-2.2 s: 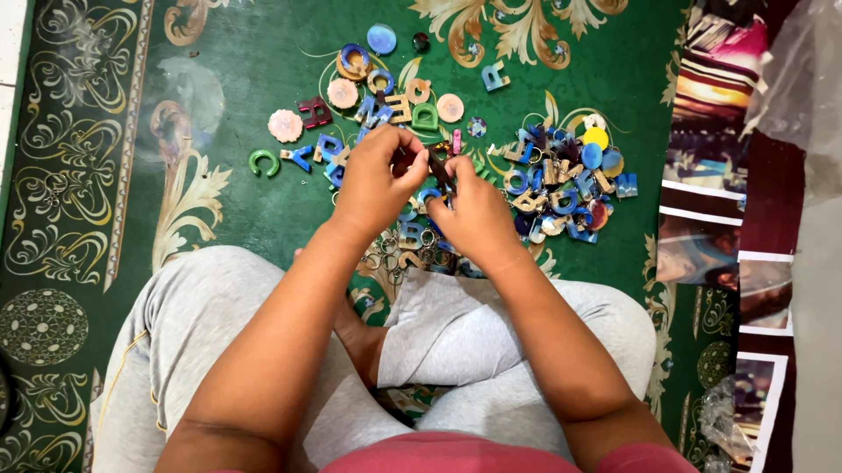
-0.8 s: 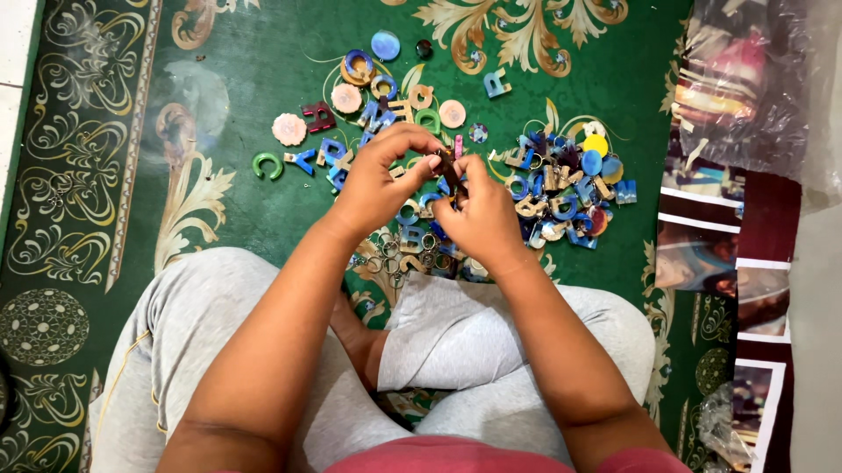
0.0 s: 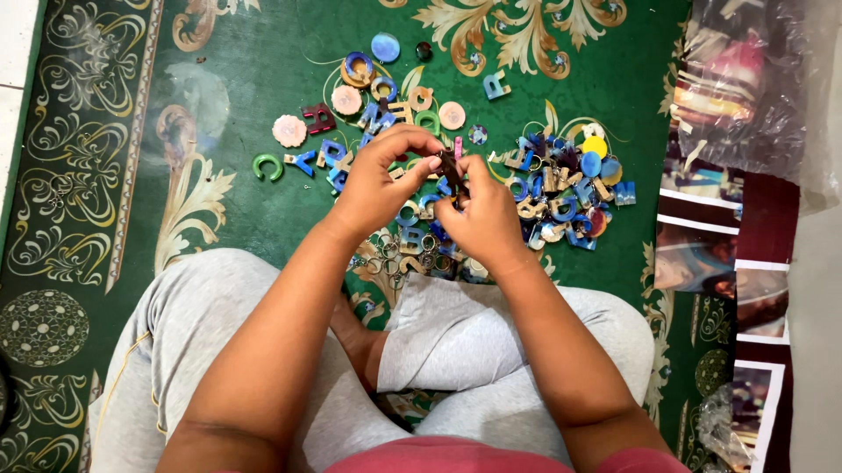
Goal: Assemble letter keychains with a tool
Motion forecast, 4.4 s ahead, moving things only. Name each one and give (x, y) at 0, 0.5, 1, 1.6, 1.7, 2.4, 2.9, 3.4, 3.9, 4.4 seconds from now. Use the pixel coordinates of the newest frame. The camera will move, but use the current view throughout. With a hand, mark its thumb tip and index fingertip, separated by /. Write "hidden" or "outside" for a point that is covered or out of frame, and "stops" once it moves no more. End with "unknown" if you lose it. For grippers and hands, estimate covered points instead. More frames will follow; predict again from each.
dark-handled pliers: (451, 175) (452, 175) (453, 173) (452, 173) (452, 172) (450, 176) (449, 178) (446, 170) (472, 159) (476, 156)
dark red letter keychain: hidden hidden (402, 161) (402, 165) (404, 165) (414, 162) (441, 159) (425, 154) (439, 155) (444, 154)
left hand: (439, 160)/(440, 150) (440, 159)/(439, 152) (439, 165)/(434, 148) (438, 168)/(432, 154) (438, 169)/(432, 154) (438, 164)/(439, 153) (439, 167)/(441, 147) (426, 162)/(434, 127) (432, 160)/(436, 123) (436, 161)/(440, 121)
right hand: (447, 202)/(455, 181) (448, 202)/(456, 181) (448, 202)/(457, 183) (448, 203)/(458, 184) (449, 203)/(457, 184) (446, 207)/(455, 187) (446, 208)/(453, 187) (444, 205)/(455, 177) (459, 166)/(458, 152) (456, 166)/(453, 164)

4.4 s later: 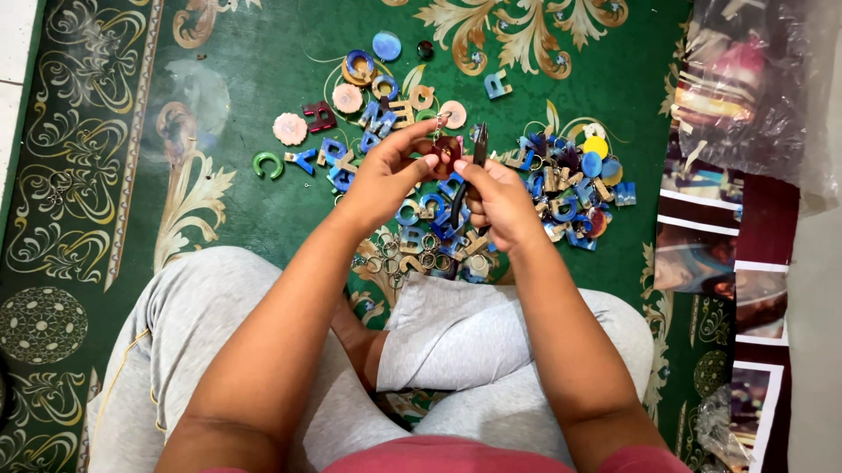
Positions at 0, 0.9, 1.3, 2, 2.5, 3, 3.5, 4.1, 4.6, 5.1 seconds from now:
dark-handled pliers: (478, 155) (483, 155) (526, 158) (552, 164) (531, 159) (427, 169) (431, 180) (460, 151) (467, 147) (470, 142)
dark red letter keychain: (446, 152) (451, 154) (515, 140) (569, 157) (581, 162) stops
left hand: (437, 160)/(441, 120) (408, 138)/(409, 135) (410, 185)/(405, 170) (368, 182)/(370, 168) (384, 160)/(380, 157) (428, 166)/(437, 173) (420, 147)/(428, 154) (367, 184)/(352, 185) (347, 183)/(349, 191) (377, 180)/(357, 181)
right hand: (457, 165)/(454, 163) (465, 165)/(464, 165) (519, 150)/(519, 161) (574, 170)/(574, 183) (530, 153)/(541, 149) (424, 210)/(439, 158) (418, 198)/(430, 172) (459, 174)/(444, 189) (462, 168)/(448, 179) (469, 165)/(450, 178)

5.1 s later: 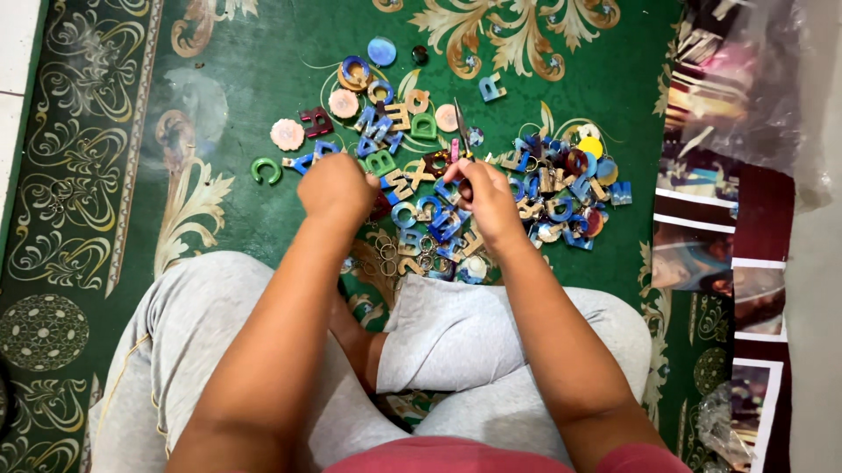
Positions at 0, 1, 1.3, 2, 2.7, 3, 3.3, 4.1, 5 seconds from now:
dark-handled pliers: (464, 145) (460, 143) (463, 143) (479, 143) (445, 152) (444, 151) (444, 151) (441, 164) (435, 169)
metal key ring with chain: hidden (414, 150) (413, 149) (430, 159) (433, 174) (433, 173) (433, 173) (407, 137) (408, 141)
left hand: (374, 183)/(353, 185) (404, 149)/(421, 152) (403, 147)/(418, 151) (409, 155)/(423, 158) (427, 178)/(430, 173) (428, 182)/(430, 175) (427, 179)/(430, 174) (400, 139)/(411, 142) (405, 142)/(410, 146)
right hand: (464, 167)/(445, 181) (453, 170)/(443, 164) (449, 169)/(447, 165) (453, 165)/(456, 159) (439, 183)/(443, 175) (439, 182)/(442, 175) (439, 180)/(442, 171) (456, 189)/(453, 166) (444, 206)/(439, 173)

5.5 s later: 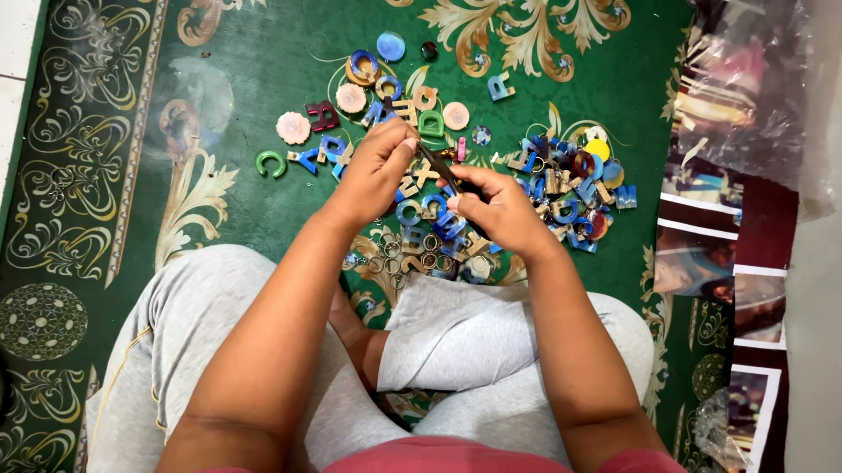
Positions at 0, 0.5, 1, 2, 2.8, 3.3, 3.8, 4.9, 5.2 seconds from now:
blue resin letter: hidden hidden hidden hidden hidden hidden (377, 120) (407, 146) (410, 150)
left hand: (412, 138)/(414, 158) (412, 140)/(411, 162) (409, 147)/(407, 168) (360, 170)/(355, 166) (341, 160)/(341, 159) (352, 178)/(349, 165) (377, 126)/(370, 119) (407, 125)/(428, 123) (411, 130)/(431, 131)
right hand: (445, 201)/(436, 171) (449, 207)/(440, 176) (449, 209)/(447, 172) (461, 199)/(458, 164) (459, 197)/(457, 166) (459, 198)/(458, 166) (465, 195)/(461, 165) (462, 210)/(449, 183) (464, 209)/(450, 183)

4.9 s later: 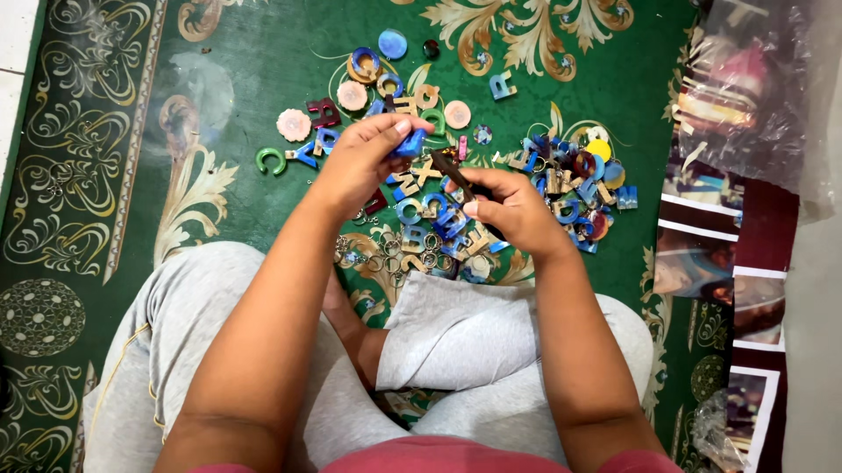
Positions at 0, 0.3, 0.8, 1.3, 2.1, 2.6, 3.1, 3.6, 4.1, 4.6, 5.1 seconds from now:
metal key ring with chain: (428, 152) (428, 154) (427, 153) (431, 140) (420, 136) (419, 138) (417, 127) (426, 140) stops
blue resin letter: (409, 145) (412, 148) (413, 149) (414, 146) (419, 152) (419, 152) (421, 149) (426, 161) (426, 161) (422, 167) (422, 168)
left hand: (409, 124)/(430, 122) (413, 128)/(433, 130) (414, 129)/(434, 129) (416, 130)/(432, 125) (419, 141)/(417, 134) (418, 142)/(419, 136) (414, 131)/(419, 134) (426, 145)/(431, 145) stops
right hand: (463, 210)/(450, 182) (466, 209)/(451, 182) (470, 208)/(451, 187) (465, 200)/(449, 177) (453, 194)/(452, 163) (452, 197)/(455, 164) (469, 197)/(453, 168) (450, 206)/(454, 188) (451, 207)/(456, 187) (446, 214)/(456, 195) (445, 215)/(455, 191)

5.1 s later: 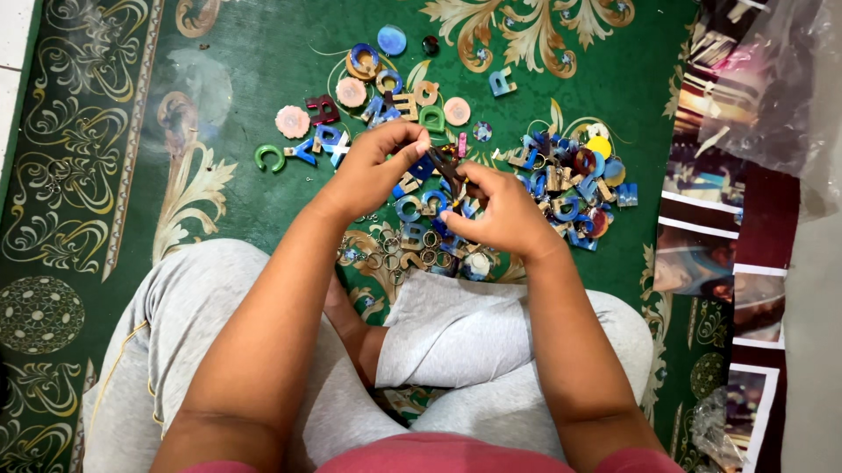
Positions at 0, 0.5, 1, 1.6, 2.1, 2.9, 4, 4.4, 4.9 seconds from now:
dark-handled pliers: (446, 167) (448, 168) (448, 167) (454, 163) (448, 167) (451, 163) (465, 157) (475, 155) (480, 150)
metal key ring with chain: (426, 139) (426, 139) (425, 138) (423, 135) (427, 138) (431, 136) (434, 133) (449, 127) (452, 132)
blue resin letter: (421, 166) (423, 165) (420, 166) (420, 167) (422, 168) (426, 162) (418, 157) (435, 160) (450, 170)
left hand: (425, 144)/(430, 147) (425, 142)/(431, 145) (424, 143)/(429, 145) (418, 143)/(428, 147) (423, 143)/(431, 147) (429, 141)/(434, 140) (416, 149)/(436, 130) (429, 160)/(452, 116) (431, 152)/(451, 116)
right hand: (444, 214)/(454, 189) (456, 212)/(456, 201) (450, 207)/(446, 202) (468, 199)/(449, 185) (451, 198)/(449, 200) (451, 194)/(452, 199) (460, 183)/(456, 188) (467, 170)/(445, 167) (457, 169)/(460, 164)

